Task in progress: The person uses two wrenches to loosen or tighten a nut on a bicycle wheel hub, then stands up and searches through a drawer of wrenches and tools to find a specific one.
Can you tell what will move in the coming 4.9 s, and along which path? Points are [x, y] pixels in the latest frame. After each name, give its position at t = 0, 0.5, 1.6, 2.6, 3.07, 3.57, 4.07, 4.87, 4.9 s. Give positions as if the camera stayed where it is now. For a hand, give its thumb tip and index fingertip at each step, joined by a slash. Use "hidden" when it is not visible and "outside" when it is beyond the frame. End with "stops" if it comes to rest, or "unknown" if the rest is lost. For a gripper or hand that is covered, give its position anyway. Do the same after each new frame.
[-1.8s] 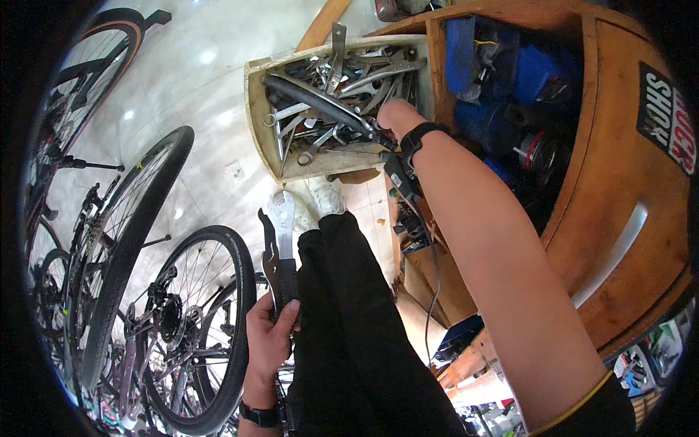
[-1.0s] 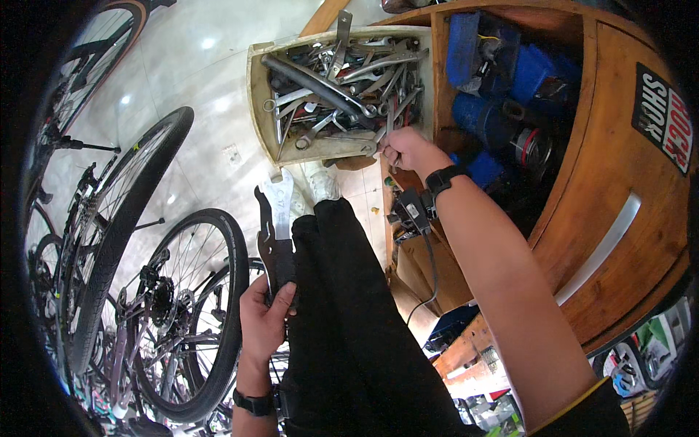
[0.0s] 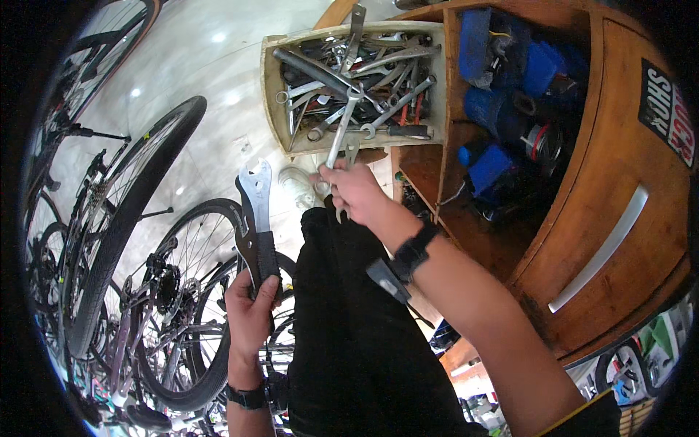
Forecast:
small flat steel spanner: [347, 169] [333, 200] hidden hidden [376, 147] [364, 165] [343, 180] hidden hidden
short silver combination wrench: [340, 137] [315, 154] [367, 118] hidden hidden hidden hidden hidden hidden
silver double open-end wrench: hidden hidden hidden [405, 101] [361, 104] [336, 120] [323, 125] stops
right hand: [320, 167]/[321, 171] [302, 202]/[299, 205] [360, 130]/[366, 139] [391, 107]/[392, 114] [357, 140]/[347, 135] [335, 167]/[319, 150] [316, 170]/[309, 161] [400, 90]/[406, 98] [398, 90]/[403, 98]

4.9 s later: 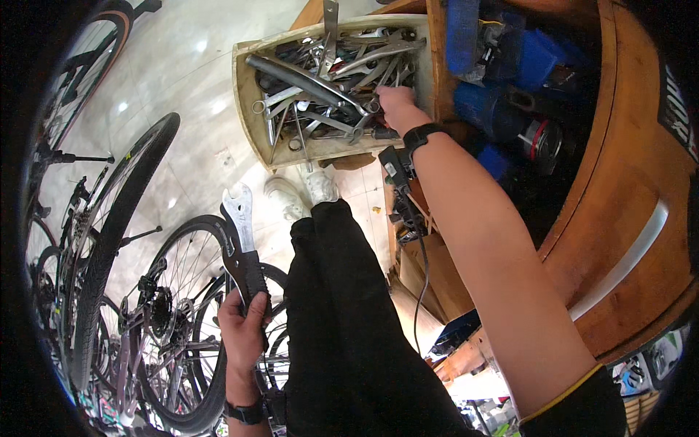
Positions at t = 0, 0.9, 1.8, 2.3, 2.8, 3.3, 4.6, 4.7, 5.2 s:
pair of black-handled cone wrenches: [242, 251] [242, 256] [241, 244] [243, 250] [244, 239] [247, 229] [238, 237] [240, 241] [241, 257]
steel locking pliers: [379, 52] [379, 52] [349, 92] [305, 148] [306, 134] stops
left hand: [263, 292]/[264, 294] [264, 296]/[265, 296] [263, 287]/[264, 283] [265, 291]/[264, 290] [263, 278]/[264, 277] [264, 272]/[265, 270] [257, 274]/[258, 274] [259, 277]/[260, 278] [263, 298]/[266, 299]
right hand: [381, 90]/[387, 97] [331, 128]/[339, 126] [332, 132]/[340, 126] [329, 144]/[330, 142] [357, 65]/[371, 68] [371, 66]/[374, 72] [384, 46]/[383, 44] [385, 48]/[384, 46] [367, 94]/[375, 95]

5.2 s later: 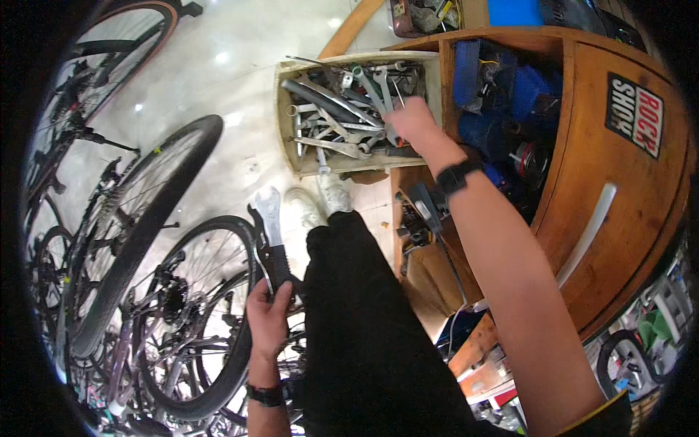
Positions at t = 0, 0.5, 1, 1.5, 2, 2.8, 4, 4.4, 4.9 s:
pair of black-handled cone wrenches: [272, 246] [249, 276] [229, 281] [210, 277] [210, 271] [213, 261] [255, 242] [249, 228] [250, 227]
small flat steel spanner: [400, 101] [367, 242] [348, 288] [350, 302] [344, 292] [345, 278] hidden hidden hidden
dull steel combination wrench: [372, 96] [285, 180] [266, 219] [260, 218] [255, 220] [255, 222] hidden [319, 137] [319, 137]
bright chrome open-end wrench: [387, 96] [299, 235] [269, 298] [271, 306] [280, 311] [286, 300] hidden [318, 125] [318, 125]
left hand: [289, 284]/[291, 285] [280, 320]/[282, 315] [271, 322]/[270, 311] [267, 310]/[262, 297] [262, 302]/[262, 292] [263, 295]/[263, 287] [279, 274]/[277, 274] [272, 265]/[270, 262] [271, 264]/[269, 257]
right hand: [387, 118]/[393, 119] [327, 265]/[331, 257] [311, 322]/[315, 313] [308, 333]/[304, 323] [310, 319]/[308, 323] [314, 311]/[310, 313] [362, 150]/[360, 150] [395, 104]/[405, 99] [380, 118]/[385, 110]

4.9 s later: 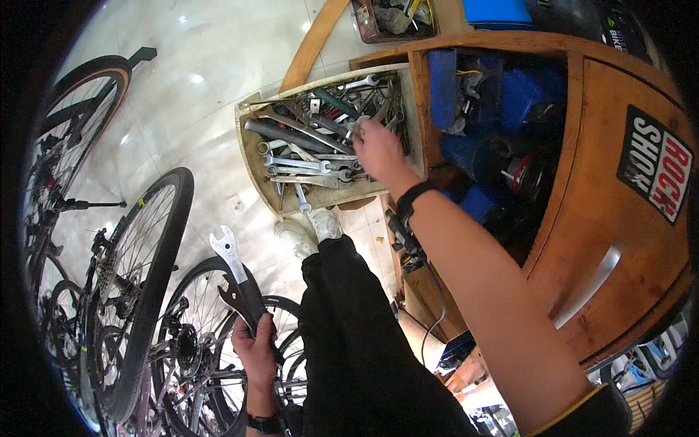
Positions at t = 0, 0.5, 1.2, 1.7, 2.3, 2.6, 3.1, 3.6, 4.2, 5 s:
pair of black-handled cone wrenches: [240, 284] [246, 287] [246, 285] [245, 289] [241, 295] [245, 293] [256, 303] stops
small flat steel spanner: hidden hidden hidden hidden hidden hidden hidden [348, 192] [339, 205] [335, 244]
long chrome combination wrench: hidden hidden hidden hidden hidden hidden [353, 130] [308, 180] [281, 189] [275, 201]
green-handled tool: [336, 103] [336, 103] [335, 103] [321, 129] stops
left hand: [267, 317]/[264, 309] [271, 318]/[269, 317] [269, 313]/[269, 312] [270, 319]/[267, 317] [268, 322]/[268, 322] [270, 321]/[267, 318] [283, 329]/[282, 327] stops
right hand: [358, 142]/[362, 132] [335, 176]/[335, 167] [359, 117]/[359, 110] [353, 111]/[355, 112] [348, 109]/[347, 109] [347, 97]/[346, 95] [376, 155]/[381, 156] [342, 206]/[354, 200] [327, 217]/[340, 211] [309, 260]/[318, 270]

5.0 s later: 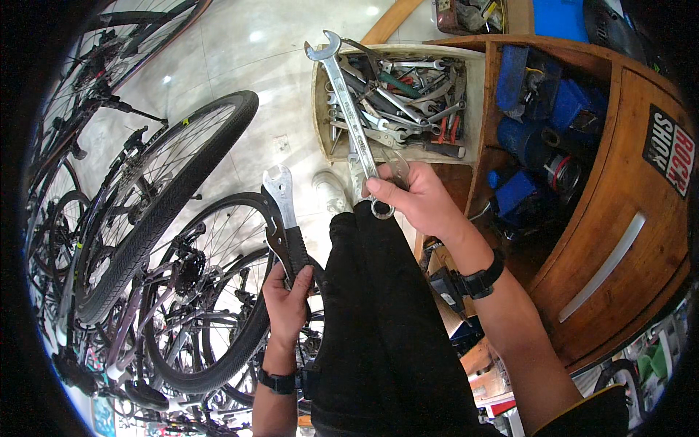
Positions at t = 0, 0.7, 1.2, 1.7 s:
pair of black-handled cone wrenches: [286, 228] [289, 227] [287, 234] [253, 326]
small flat steel spanner: [398, 175] [401, 174] [392, 181] [348, 225]
long chrome combination wrench: [353, 120] [376, 119] [364, 122] [249, 134]
left hand: [310, 268]/[309, 265] [312, 267]/[312, 266] [310, 275]/[308, 274] [289, 371]/[287, 363]
right hand: [369, 183]/[373, 198] [366, 195]/[372, 192] [359, 205]/[358, 196] [312, 272]/[310, 247]

